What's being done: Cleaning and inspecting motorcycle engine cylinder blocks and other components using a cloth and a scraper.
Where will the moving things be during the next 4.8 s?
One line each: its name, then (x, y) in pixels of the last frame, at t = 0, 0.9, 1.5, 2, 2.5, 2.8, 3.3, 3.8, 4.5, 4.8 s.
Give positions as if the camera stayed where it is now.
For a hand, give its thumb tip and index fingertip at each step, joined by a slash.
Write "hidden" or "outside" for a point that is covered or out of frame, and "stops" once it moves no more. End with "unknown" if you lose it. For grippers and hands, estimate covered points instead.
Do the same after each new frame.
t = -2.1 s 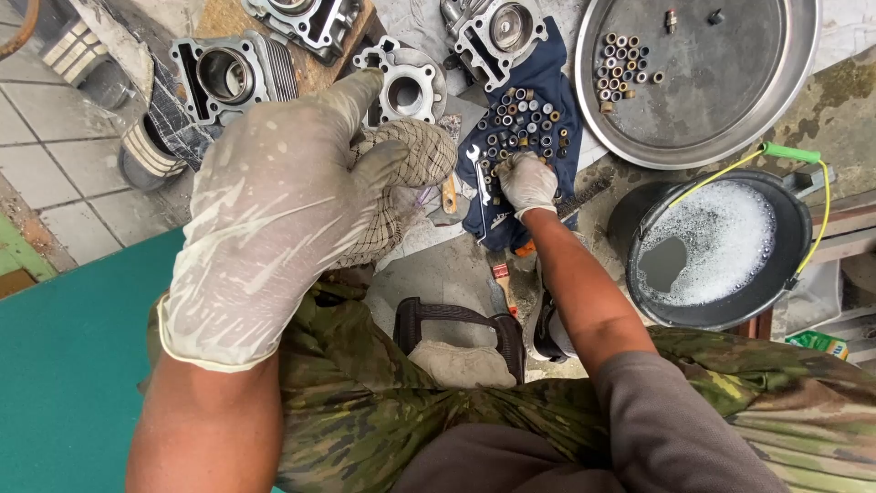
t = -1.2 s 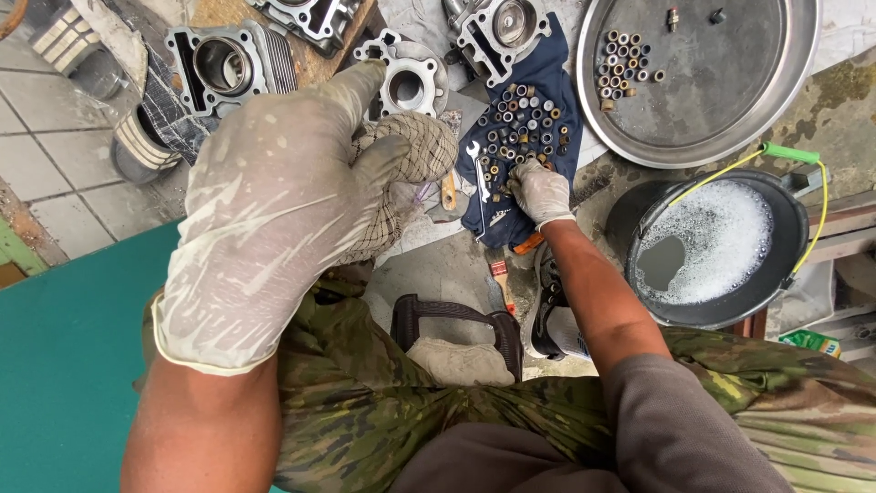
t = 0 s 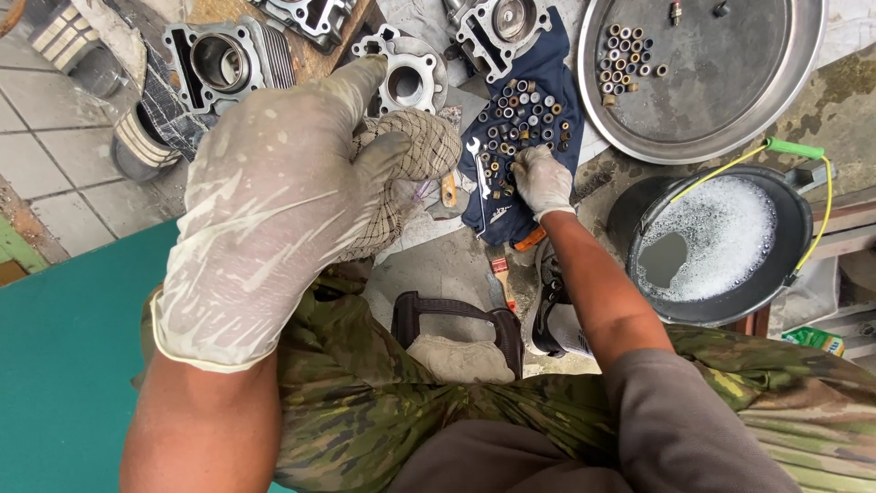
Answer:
left hand: (398, 149)/(372, 65) (398, 148)/(375, 60) (406, 148)/(391, 58) (402, 143)/(386, 59) stops
right hand: (516, 164)/(522, 167) (499, 189)/(498, 180) (498, 189)/(493, 177) (498, 197)/(498, 190) (496, 183)/(499, 176) (501, 184)/(497, 180) (519, 178)/(517, 178) (509, 190)/(515, 186) (505, 160)/(518, 160) (497, 158)/(514, 159)

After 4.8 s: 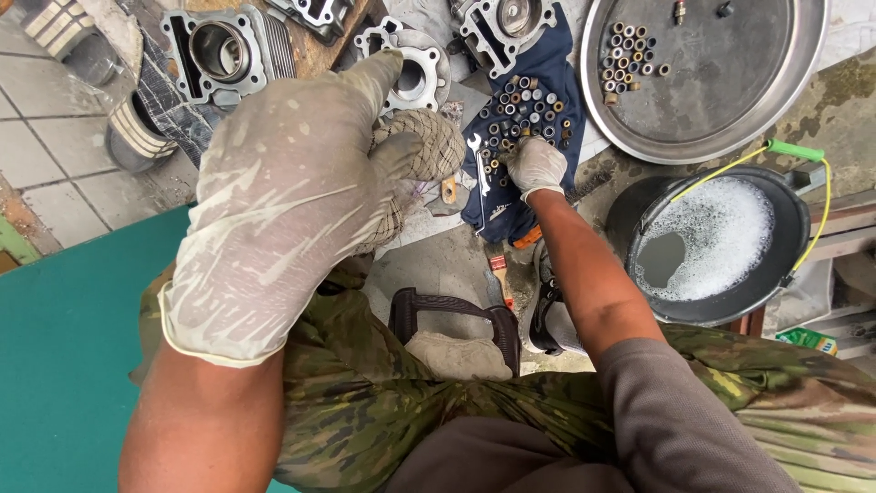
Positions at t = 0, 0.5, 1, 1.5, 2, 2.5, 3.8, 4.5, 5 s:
checkered cloth rag: (415, 162) (423, 168) (440, 157) (437, 172) (433, 161) stops
left hand: (411, 145)/(392, 56) (420, 150)/(401, 60) (422, 145)/(410, 63) (423, 152)/(418, 61) (419, 147)/(406, 58) (418, 146)/(406, 64) (418, 150)/(402, 77) (412, 151)/(405, 63) (419, 152)/(405, 73)
right hand: (500, 155)/(516, 156) (574, 145)/(581, 129) (570, 135)/(570, 138) (555, 179)/(554, 167) (542, 174)/(547, 163) (561, 167)/(563, 165) (545, 155)/(546, 147) (548, 155)/(552, 149) (530, 145)/(538, 141)

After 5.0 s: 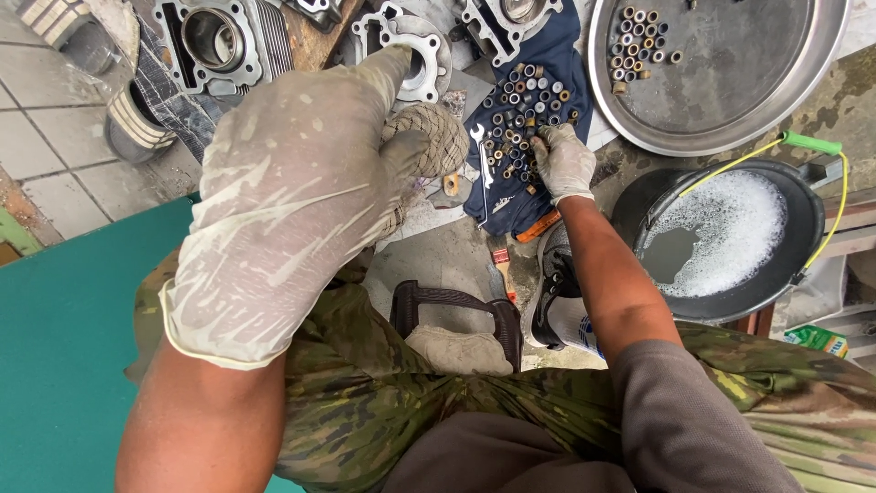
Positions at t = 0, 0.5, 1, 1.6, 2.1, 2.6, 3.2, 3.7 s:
checkered cloth rag: (426, 153) (426, 153) (428, 153) (431, 152) (416, 151) (466, 132) (435, 230) (431, 231)
left hand: (416, 146)/(401, 61) (415, 144)/(398, 47) (412, 144)/(398, 48) (418, 146)/(401, 50) (421, 141)/(419, 45) (516, 238)/(457, 159) (409, 227)/(404, 221) (471, 191)/(440, 140)
right hand: (534, 136)/(543, 131) (540, 134)/(538, 128) (534, 127)/(533, 112) (531, 134)/(527, 124) (565, 137)/(561, 120) (446, 165)/(437, 145) (437, 385)/(431, 331) (662, 412)/(655, 342)

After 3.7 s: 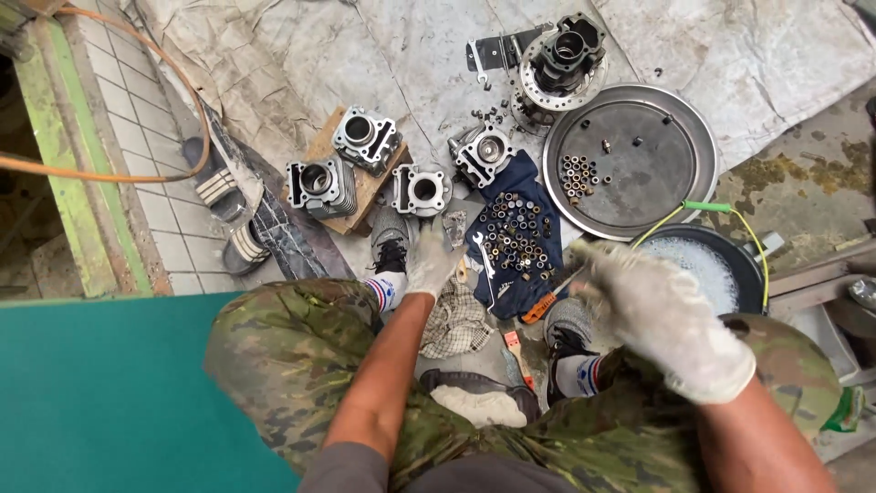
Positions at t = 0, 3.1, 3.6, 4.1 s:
large grimy cylinder block: hidden (485, 137) (499, 127) (467, 137)
left hand: (465, 250)/(442, 219) (491, 163)/(477, 108) (511, 151)/(487, 92) (478, 185)/(450, 90)

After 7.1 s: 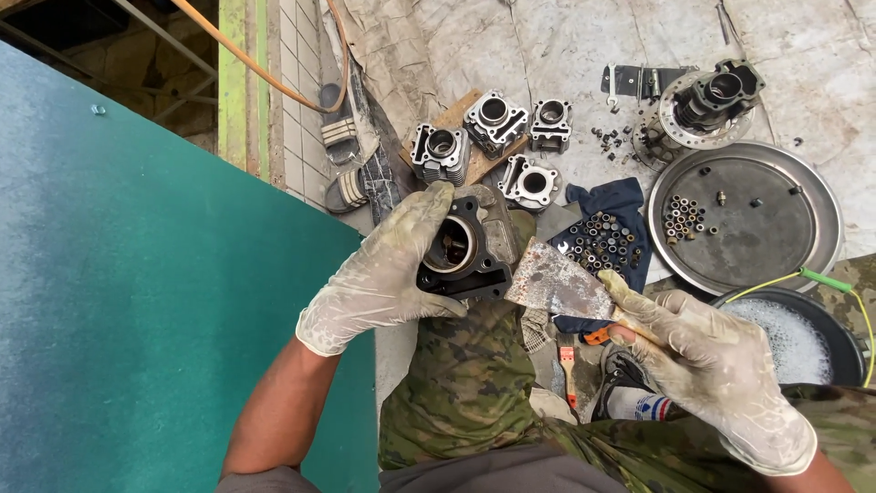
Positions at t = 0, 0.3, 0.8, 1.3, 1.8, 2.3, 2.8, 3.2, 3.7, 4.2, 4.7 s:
large grimy cylinder block: (463, 249) (480, 249) (497, 249) (497, 256) (501, 253) (508, 258) (507, 257) (512, 254) (499, 258) (507, 257) (510, 262)
wooden-handled metal scraper: (575, 290) (589, 294) (580, 280) (583, 263) (574, 269) (611, 242) (617, 257) (541, 273) (583, 251) (595, 229) (593, 234)
black cylinder gasket: (460, 251) (476, 251) (499, 247) (496, 245) (499, 245) (509, 252) (507, 254) (514, 250) (501, 254) (513, 251) (517, 256)
left hand: (465, 316)/(450, 192) (474, 307)/(469, 191) (498, 302)/(499, 191) (476, 222)/(469, 174) (478, 219)/(484, 183) (497, 223)/(493, 163) (495, 219)/(499, 169) (491, 220)/(497, 164) (456, 231)/(465, 162) (469, 242)/(472, 163) (473, 239)/(478, 160)
right hand: (621, 331)/(624, 292) (637, 339)/(635, 296) (621, 333)/(625, 285) (618, 317)/(617, 258) (587, 316)/(598, 273) (676, 288)/(644, 223) (671, 305)/(660, 247) (548, 326)/(568, 267) (548, 295)/(571, 256) (564, 286)/(578, 271) (568, 286)/(583, 274)

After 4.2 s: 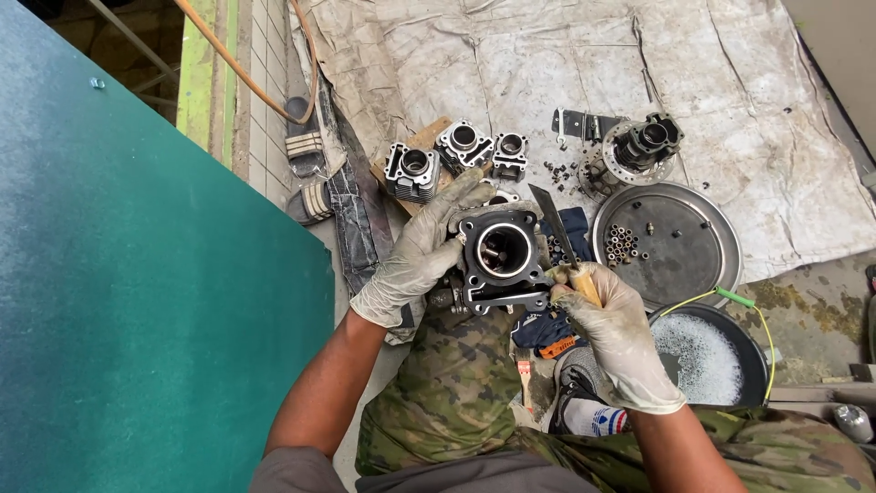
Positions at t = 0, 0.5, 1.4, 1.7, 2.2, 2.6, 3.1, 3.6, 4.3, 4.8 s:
large grimy cylinder block: (501, 260) (508, 264) (497, 264) (494, 257) (473, 259) (460, 259) (466, 254) (437, 264) (408, 268) (408, 268)
wooden-handled metal scraper: (564, 244) (563, 250) (681, 233) (760, 239) (763, 233) (763, 236) (746, 227) (605, 207) (533, 187) (514, 291)
black cylinder gasket: (504, 256) (507, 261) (611, 240) (690, 243) (693, 237) (694, 243) (678, 233) (546, 225) (455, 202) (425, 196)
left hand: (463, 247)/(471, 173) (471, 242)/(479, 170) (493, 349)/(484, 202) (481, 323)/(492, 188) (446, 321)/(472, 192) (436, 326)/(462, 190) (437, 316)/(481, 185) (451, 241)/(454, 193) (425, 218)/(426, 210) (404, 215)/(409, 206)
right hand: (550, 288)/(560, 276) (550, 290)/(562, 280) (640, 281)/(649, 276) (708, 288)/(714, 278) (710, 283)/(719, 274) (710, 287)/(718, 278) (697, 279)/(706, 270) (582, 259)/(587, 248) (514, 223)/(514, 225) (511, 310)/(524, 308)

